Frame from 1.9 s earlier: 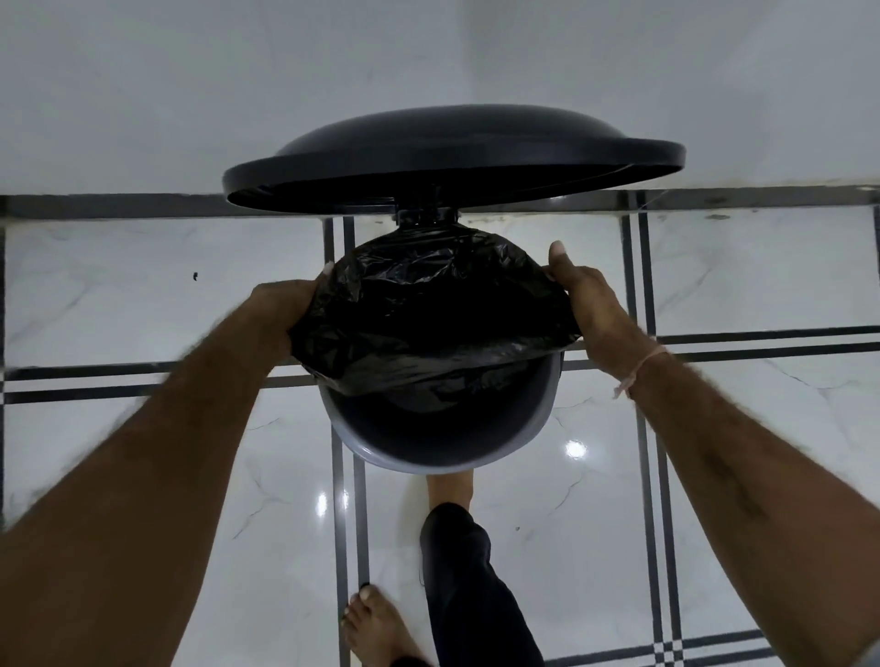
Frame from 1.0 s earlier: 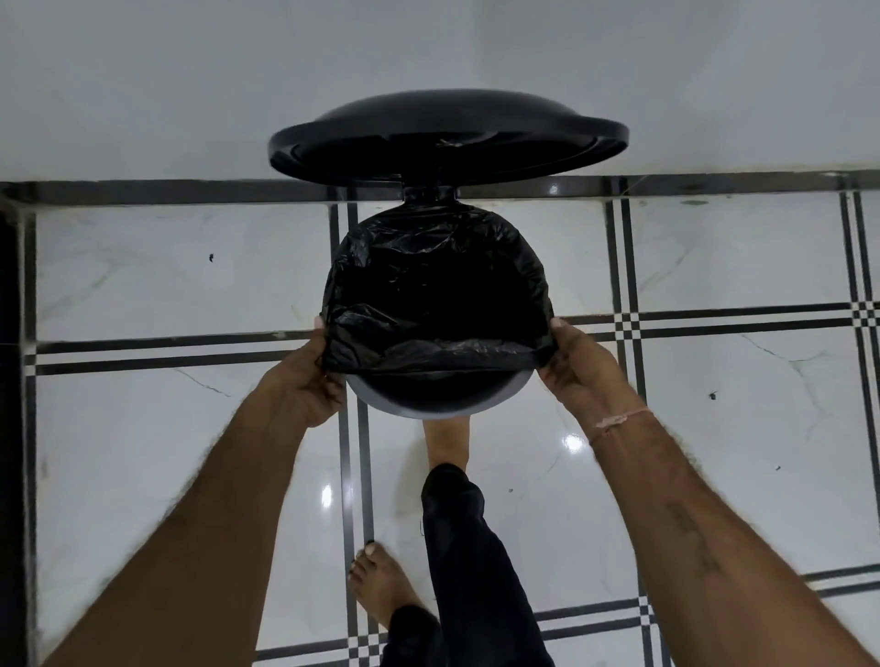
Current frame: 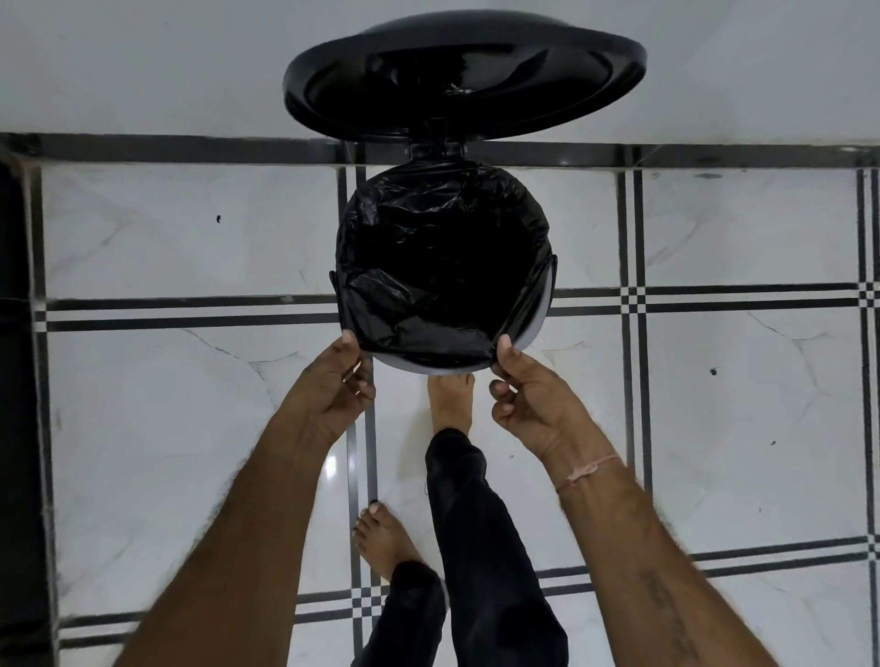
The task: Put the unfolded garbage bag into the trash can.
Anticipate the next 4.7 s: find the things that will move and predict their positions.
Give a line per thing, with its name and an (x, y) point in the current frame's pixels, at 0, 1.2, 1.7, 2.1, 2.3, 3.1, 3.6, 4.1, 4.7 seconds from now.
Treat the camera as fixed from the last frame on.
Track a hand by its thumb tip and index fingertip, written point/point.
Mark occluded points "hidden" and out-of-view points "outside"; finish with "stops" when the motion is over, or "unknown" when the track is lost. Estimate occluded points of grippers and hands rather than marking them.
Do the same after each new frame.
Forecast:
left hand: (358, 330)/(362, 340) (386, 352)/(384, 350) (355, 317)/(372, 325) (357, 316)/(371, 328) (356, 316)/(372, 326) (349, 311)/(367, 314) (347, 308)/(362, 318) (334, 282)/(358, 295) (336, 239)/(348, 257)
right hand: (493, 342)/(496, 354) (474, 364)/(464, 360) (503, 359)/(494, 361) (510, 319)/(520, 318) (518, 321)/(518, 330) (561, 289)/(536, 297) (553, 283)/(533, 293) (556, 254)/(552, 261) (535, 214)/(531, 224)

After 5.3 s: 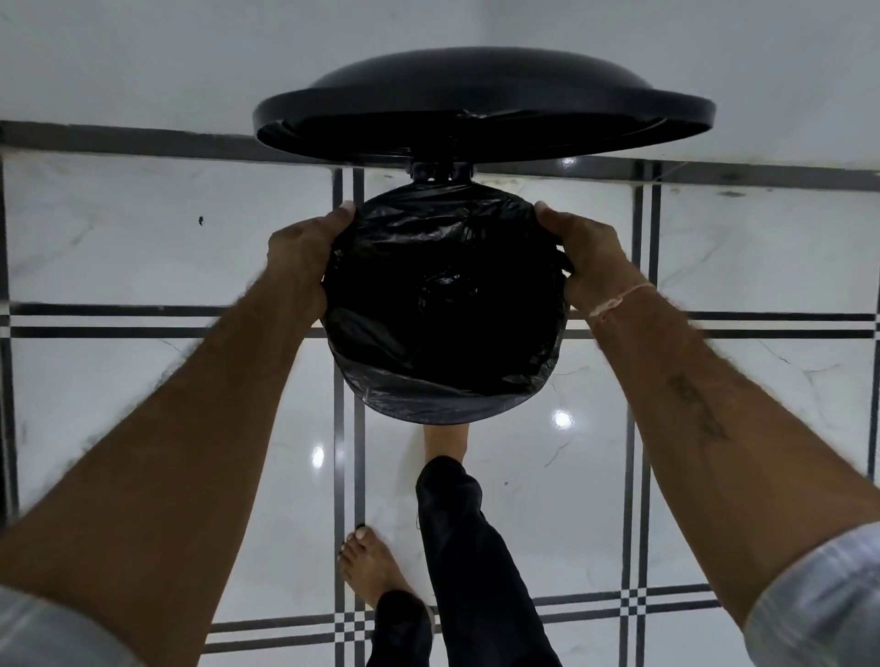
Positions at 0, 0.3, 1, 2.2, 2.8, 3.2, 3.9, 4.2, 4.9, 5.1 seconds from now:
left hand: (362, 202)/(359, 225) (363, 205)/(365, 226) (376, 202)/(374, 217) (359, 213)/(370, 233) (321, 244)/(353, 259) (314, 274)/(335, 295) (351, 359)/(368, 361) (339, 367)/(368, 363) (337, 349)/(363, 347) (337, 347)/(363, 347)
right hand: (531, 210)/(527, 224) (531, 198)/(526, 220) (522, 201)/(516, 219) (529, 208)/(539, 242) (548, 229)/(526, 254) (559, 268)/(548, 289) (543, 354)/(520, 361) (530, 351)/(560, 346) (382, 299)/(383, 280) (401, 265)/(414, 260)

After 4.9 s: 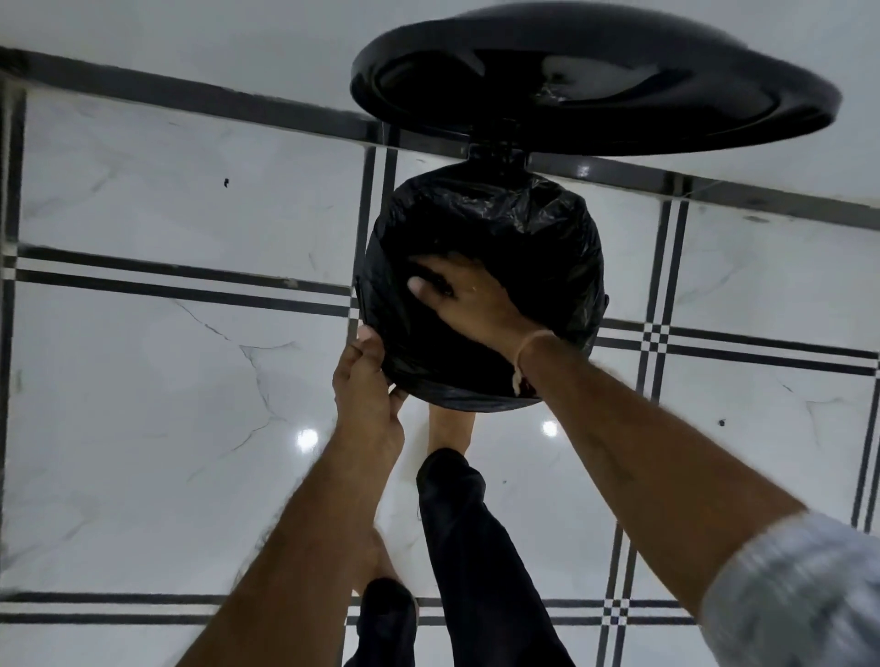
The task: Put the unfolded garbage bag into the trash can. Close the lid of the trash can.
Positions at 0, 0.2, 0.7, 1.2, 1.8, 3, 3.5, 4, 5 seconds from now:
left hand: (367, 324)/(392, 325) (368, 322)/(392, 325) (367, 321)/(391, 326) (367, 324)/(389, 328) (370, 321)/(388, 324) (447, 394)/(475, 401) unknown
right hand: (415, 279)/(415, 261) (435, 248)/(446, 245) (412, 317)/(418, 319) (465, 305)/(479, 280) (461, 370)/(475, 387) (514, 396)/(496, 384) unknown

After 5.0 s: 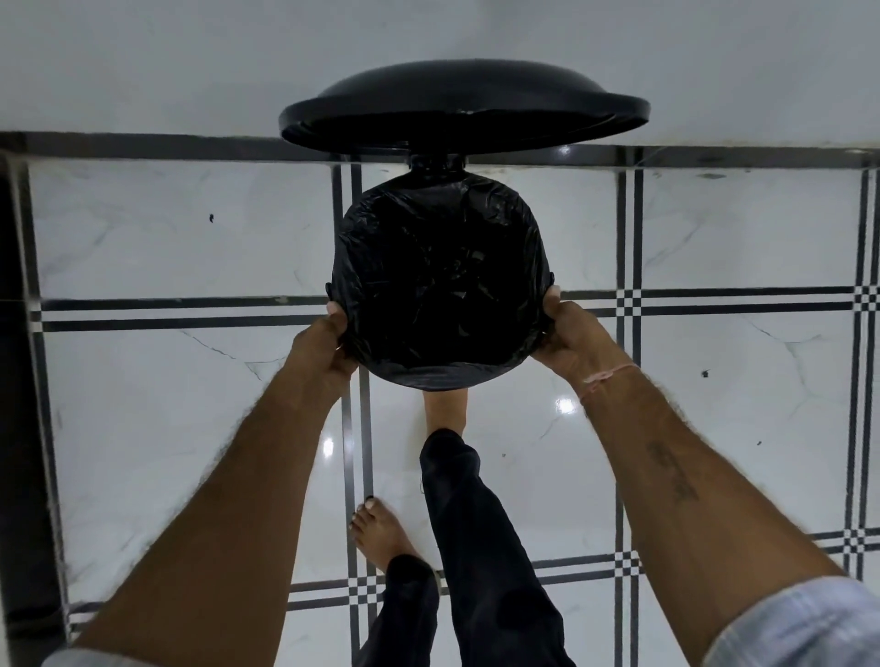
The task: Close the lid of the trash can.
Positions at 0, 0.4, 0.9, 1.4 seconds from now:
black trash can lid: (463, 107) (463, 107) (472, 103) (450, 263)
left hand: (340, 303)/(359, 308) (323, 275)/(343, 298) (347, 21)/(349, 75) (412, 318)/(340, 267)
right hand: (549, 289)/(524, 295) (576, 279)/(546, 287) (608, 25)/(585, 83) (520, 274)/(555, 237)

